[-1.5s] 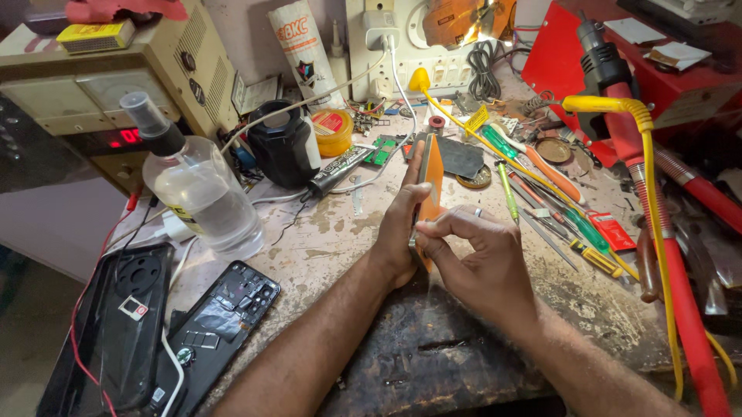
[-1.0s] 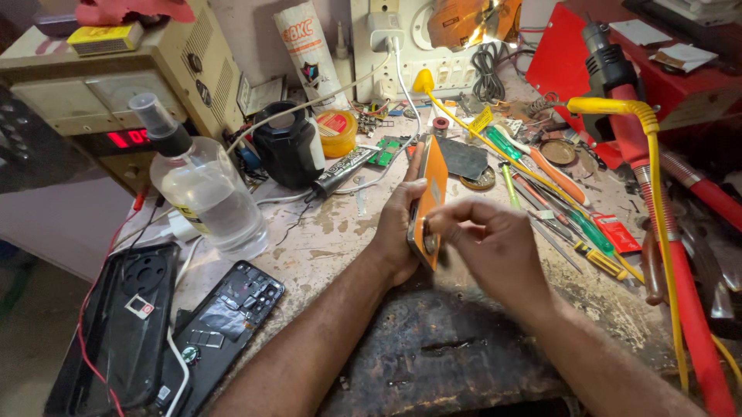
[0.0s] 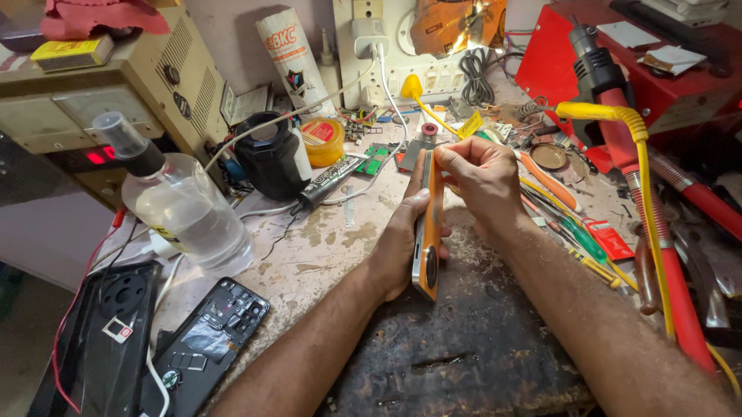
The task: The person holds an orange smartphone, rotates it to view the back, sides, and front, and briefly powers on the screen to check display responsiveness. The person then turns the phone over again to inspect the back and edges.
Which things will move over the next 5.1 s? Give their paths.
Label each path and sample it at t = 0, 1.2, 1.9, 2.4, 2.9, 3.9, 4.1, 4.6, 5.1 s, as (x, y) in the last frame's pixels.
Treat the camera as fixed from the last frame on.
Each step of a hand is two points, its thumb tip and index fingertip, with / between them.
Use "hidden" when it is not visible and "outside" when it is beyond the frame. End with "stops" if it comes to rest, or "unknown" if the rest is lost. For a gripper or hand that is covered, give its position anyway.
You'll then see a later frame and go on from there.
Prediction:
left hand: (420, 193)/(442, 212) (421, 195)/(447, 217) (413, 188)/(444, 213) (393, 181)/(440, 193) (386, 180)/(446, 191) (400, 178)/(436, 197) (405, 187)/(440, 201) (411, 187)/(445, 198) (416, 191)/(441, 198)
right hand: (441, 151)/(439, 158) (444, 154)/(443, 159) (434, 173)/(436, 171) (428, 187)/(429, 184) (422, 200)/(422, 196) (414, 253)/(417, 244) (441, 155)/(439, 160) (435, 151)/(433, 160) (431, 155)/(429, 159)

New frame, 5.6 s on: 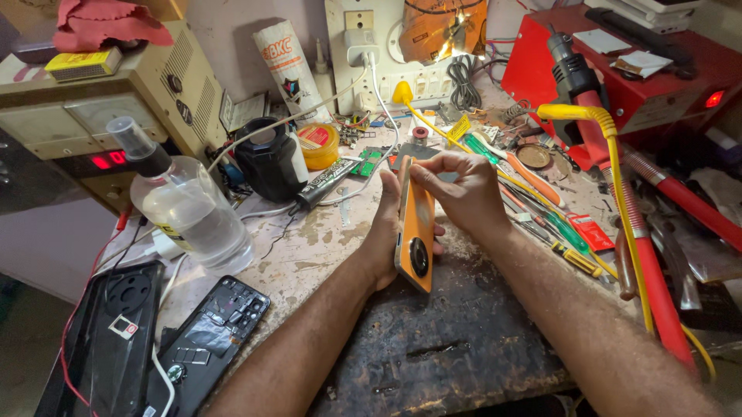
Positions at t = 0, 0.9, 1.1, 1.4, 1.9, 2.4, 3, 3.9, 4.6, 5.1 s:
orange smartphone: (415, 220) (411, 216) (411, 209) (395, 183) (447, 227) (458, 213) (436, 216) (445, 231) (446, 231) (436, 237)
left hand: (379, 178)/(431, 187) (395, 175)/(433, 196) (399, 177)/(433, 177) (357, 163)/(357, 122) (426, 200)/(469, 212) (485, 257)/(419, 163) (411, 193)/(471, 189) (419, 191)/(483, 199) (423, 190)/(489, 216) (395, 186)/(470, 207)
right hand: (413, 172)/(416, 171) (403, 240)/(408, 227) (456, 183)/(453, 171) (446, 212)/(433, 199) (499, 182)/(492, 158) (498, 173)/(487, 144) (471, 149)/(458, 148) (477, 159)/(493, 170) (460, 154)/(472, 167) (450, 167)/(450, 164)

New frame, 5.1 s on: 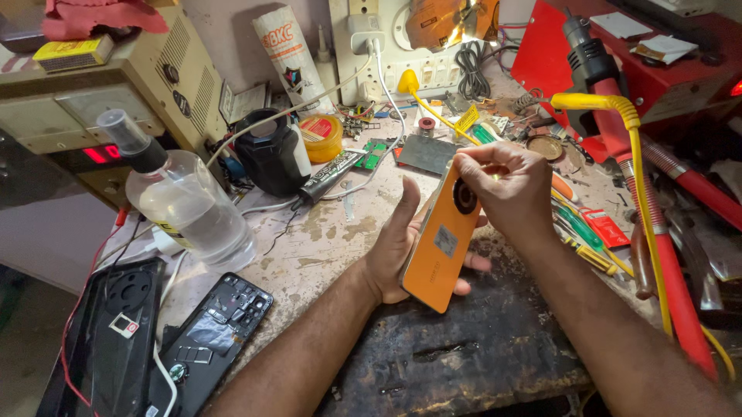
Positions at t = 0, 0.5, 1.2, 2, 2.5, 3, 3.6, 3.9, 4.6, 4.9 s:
orange smartphone: (444, 233) (438, 231) (433, 234) (431, 232) (432, 233) (430, 232) (431, 231) (431, 229) (398, 202) (400, 203)
left hand: (401, 180)/(480, 201) (390, 177)/(472, 216) (376, 182)/(467, 197) (380, 175)/(474, 214) (383, 177)/(471, 204) (379, 175)/(473, 205) (432, 193)/(472, 229) (427, 197)/(456, 220) (423, 188)/(360, 164) (424, 197)/(358, 166)
right hand: (459, 159)/(459, 156) (439, 184)/(440, 173) (425, 218)/(423, 214) (428, 232)/(426, 226) (432, 194)/(433, 192) (421, 214)/(423, 204) (416, 256)/(421, 246) (419, 272)/(419, 260) (429, 262)/(433, 241) (434, 260)/(442, 250)

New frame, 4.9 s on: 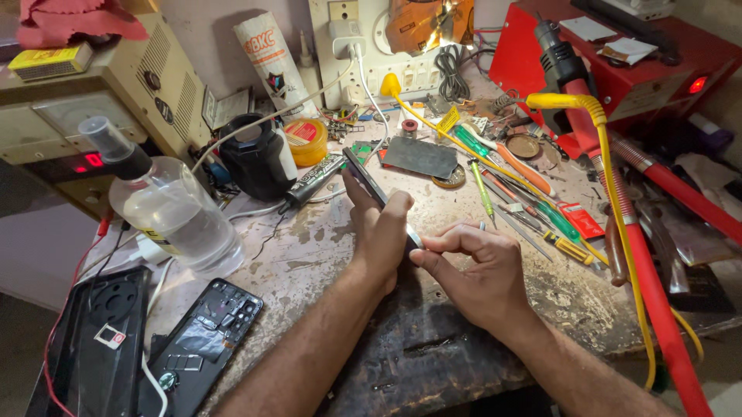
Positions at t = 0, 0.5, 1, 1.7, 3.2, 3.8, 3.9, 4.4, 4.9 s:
orange smartphone: (384, 203) (377, 200) (374, 186) (384, 171) (434, 232) (431, 233) (428, 234) (432, 239) (432, 241)
left hand: (407, 196)/(342, 168) (398, 198)/(331, 177) (374, 179)/(383, 143) (402, 182)/(392, 165) (445, 215)/(452, 204) (440, 206)/(444, 184) (435, 196)/(438, 182) (447, 204)/(443, 183) (451, 211)/(446, 189)
right hand: (419, 257)/(426, 247) (416, 252)/(417, 234) (454, 222)/(435, 210) (431, 239)/(424, 193) (492, 181)/(474, 166) (492, 179)/(469, 165) (484, 189)/(468, 164) (488, 185)/(473, 171) (492, 186)/(480, 179)

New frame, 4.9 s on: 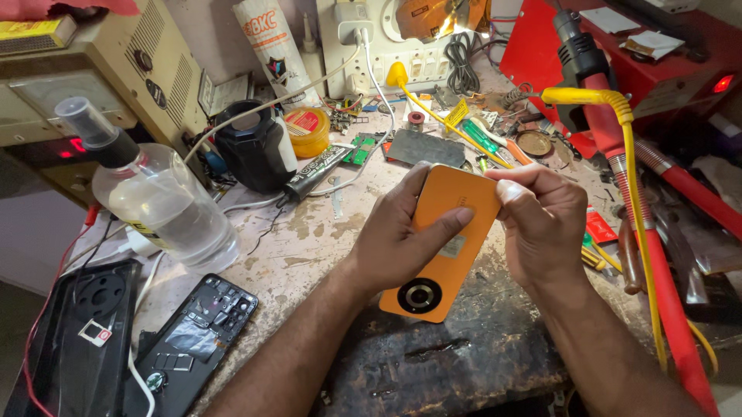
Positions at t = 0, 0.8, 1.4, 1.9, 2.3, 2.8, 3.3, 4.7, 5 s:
orange smartphone: (442, 242) (440, 248) (441, 249) (434, 251) (434, 255) (424, 260) (423, 262) (470, 185) (469, 184)
left hand: (465, 213)/(460, 188) (465, 214)/(463, 187) (471, 220)/(455, 185) (457, 213)/(445, 185) (453, 208)/(444, 180) (443, 212)/(446, 203) (452, 217)/(454, 209) (465, 241)/(464, 156) (459, 244)/(460, 157)
right hand: (508, 185)/(495, 177) (482, 184)/(471, 178) (459, 174)/(477, 185) (459, 178)/(461, 184) (457, 182)/(467, 187) (440, 196)/(441, 183) (459, 184)/(445, 187) (513, 140)/(507, 128) (505, 147)/(503, 125)

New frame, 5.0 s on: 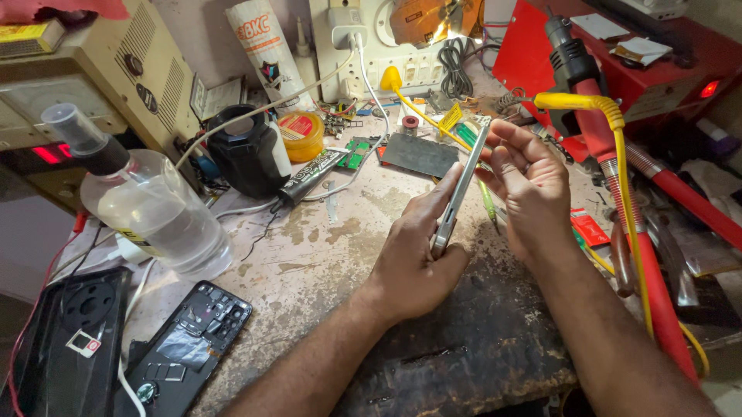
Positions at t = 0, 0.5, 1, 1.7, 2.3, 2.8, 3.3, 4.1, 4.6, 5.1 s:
orange smartphone: (460, 189) (428, 190) (411, 189) (412, 193) (407, 191) (422, 198) (427, 191) (401, 182) (395, 192) (409, 192)
left hand: (452, 249)/(451, 163) (409, 198)/(413, 156) (337, 147)/(368, 159) (360, 181)/(375, 157) (363, 184)/(376, 160) (397, 214)/(394, 182) (398, 211)/(406, 187) (421, 180)/(385, 159) (396, 174)/(402, 166) (425, 184)/(403, 154)
right hand: (496, 152)/(493, 130) (487, 161)/(473, 152) (476, 180)/(454, 160) (434, 209)/(449, 158) (432, 216)/(451, 154) (466, 179)/(458, 159) (452, 204)/(457, 176) (439, 180)/(429, 173) (434, 204)/(411, 180) (438, 188)/(422, 189)

